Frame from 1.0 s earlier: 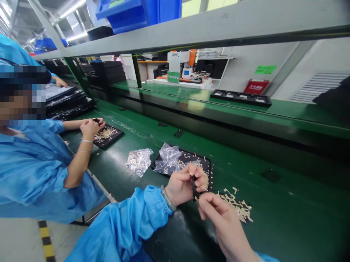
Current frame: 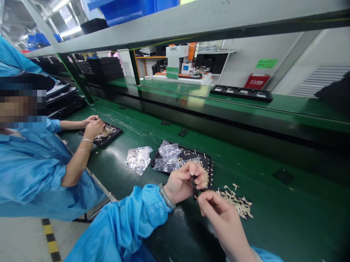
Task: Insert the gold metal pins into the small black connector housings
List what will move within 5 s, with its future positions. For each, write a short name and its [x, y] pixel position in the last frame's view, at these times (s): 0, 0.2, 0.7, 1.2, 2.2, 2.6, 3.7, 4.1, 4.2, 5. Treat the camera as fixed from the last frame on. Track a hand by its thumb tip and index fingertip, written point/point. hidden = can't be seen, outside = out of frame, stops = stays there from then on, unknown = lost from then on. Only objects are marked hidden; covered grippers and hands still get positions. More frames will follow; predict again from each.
small black connector housing: [194, 187] [196, 187] [197, 184] [198, 184] [196, 181] [194, 179] [211, 186] [208, 186] stops
gold metal pin: [196, 198] [197, 199] [201, 195] [201, 195] [202, 193] hidden hidden hidden hidden hidden
left hand: [196, 177]/[191, 176] [199, 177]/[194, 178] [200, 169]/[200, 173] [200, 170]/[204, 173] [195, 168]/[202, 170] [193, 166]/[199, 168] [211, 182]/[211, 183] [206, 182]/[210, 186] stops
right hand: [199, 198]/[201, 208] [200, 197]/[202, 208] [203, 196]/[203, 203] [202, 195]/[205, 205] [207, 199]/[203, 196] [201, 205]/[199, 197] [218, 188]/[216, 189] [216, 186]/[216, 193] [215, 186]/[216, 194] [213, 189]/[213, 193]

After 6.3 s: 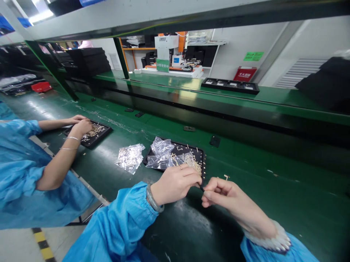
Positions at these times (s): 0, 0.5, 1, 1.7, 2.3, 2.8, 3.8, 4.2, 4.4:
small black connector housing: [201, 187] [201, 183] [228, 155] [293, 168] stops
gold metal pin: hidden hidden hidden hidden hidden [211, 185] [201, 176] [198, 162] [191, 160]
left hand: [198, 181]/[201, 186] [197, 179]/[200, 182] [200, 179]/[205, 169] [202, 183]/[206, 180] [209, 194]/[213, 192] [209, 190]/[212, 189] [198, 181]/[201, 181] [188, 163]/[189, 168] [187, 161]/[188, 165]
right hand: [204, 192]/[208, 196] [208, 180]/[205, 187] [233, 164]/[230, 161] [227, 176]/[225, 173] [224, 182]/[224, 185] [213, 189]/[214, 187] [204, 182]/[200, 182] [201, 163]/[199, 163] [201, 164]/[194, 160]

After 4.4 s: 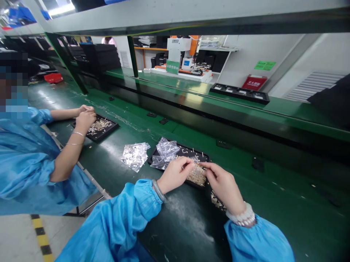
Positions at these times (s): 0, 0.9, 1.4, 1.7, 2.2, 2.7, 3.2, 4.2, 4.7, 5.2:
small black connector housing: [224, 144] [224, 144] [224, 144] [224, 144] [224, 144] [246, 152] [204, 164] [195, 176] [190, 178] [188, 176]
gold metal pin: [198, 164] [199, 170] [198, 169] [199, 171] hidden hidden hidden [212, 182] [193, 188] [194, 188]
left hand: [194, 165]/[194, 168] [197, 172]/[198, 173] [196, 172]/[197, 173] [196, 173]/[198, 176] [192, 163]/[192, 166] [190, 160]/[191, 164] [202, 176]/[203, 179] [197, 170]/[195, 159] [192, 173]/[191, 165] [194, 174]/[190, 167]
right hand: [208, 169]/[200, 165] [203, 173]/[199, 174] [201, 174]/[198, 174] [201, 174]/[198, 176] [207, 171]/[204, 170] [245, 152]/[244, 151] [214, 170]/[211, 167] [215, 182]/[214, 190] [197, 188]/[197, 198] [196, 189]/[196, 196]

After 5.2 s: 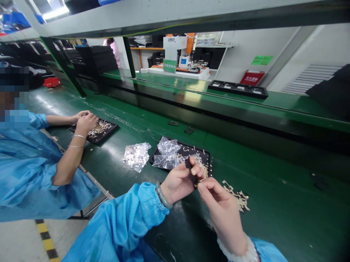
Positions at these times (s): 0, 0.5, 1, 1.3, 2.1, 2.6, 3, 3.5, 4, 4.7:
small black connector housing: [191, 172] [194, 172] [196, 173] [198, 173] [200, 172] [201, 173] [201, 173] [202, 173] [201, 169] [201, 170]
right hand: [199, 186]/[199, 193] [201, 186]/[202, 193] [202, 184]/[203, 194] [202, 183]/[205, 197] [202, 183]/[204, 196] [202, 184]/[204, 196] [201, 185]/[203, 195] [200, 188]/[202, 198] [204, 183]/[205, 196] [209, 185]/[207, 190]

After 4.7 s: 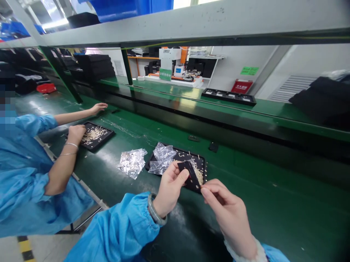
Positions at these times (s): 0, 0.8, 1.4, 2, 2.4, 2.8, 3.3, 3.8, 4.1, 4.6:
small black connector housing: [190, 175] [186, 177] [195, 185] [198, 185] [199, 185] [199, 187] [200, 188] [200, 186] [200, 188] [199, 184]
left hand: [189, 170]/[188, 167] [187, 176]/[185, 171] [193, 170]/[202, 176] [198, 180]/[201, 182] [195, 181]/[201, 185] [196, 183]/[202, 187] [196, 183]/[202, 187] [195, 181]/[202, 186] [195, 184]/[202, 188] [194, 181]/[200, 184]
right hand: [203, 190]/[201, 195] [199, 202]/[192, 198] [203, 194]/[199, 192] [205, 186]/[207, 193] [204, 189]/[208, 196] [203, 191]/[207, 196] [205, 188]/[205, 194] [206, 186]/[203, 190] [201, 192]/[207, 198] [206, 187]/[201, 187]

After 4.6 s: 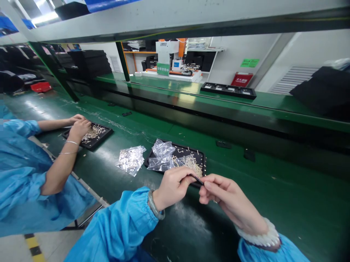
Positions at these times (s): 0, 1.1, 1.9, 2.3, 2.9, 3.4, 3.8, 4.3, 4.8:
small black connector housing: [197, 179] [197, 183] [198, 183] [196, 185] [219, 139] [229, 146] stops
small black connector housing: [223, 144] [223, 144] [223, 144] [223, 144] [223, 144] [251, 152] [250, 154] [190, 176] [195, 185]
left hand: [192, 176]/[198, 179] [193, 179]/[200, 183] [192, 177]/[199, 182] [191, 177]/[198, 180] [193, 178]/[199, 167] [194, 178]/[201, 174] [191, 171]/[198, 167] [192, 168]/[194, 173] [197, 179]/[200, 177]
right hand: [204, 182]/[199, 183] [201, 188]/[205, 191] [204, 183]/[202, 187] [201, 184]/[200, 186] [215, 146]/[214, 145] [243, 152]/[252, 151] [242, 153]/[249, 150] [212, 181]/[209, 173] [211, 184]/[205, 182]

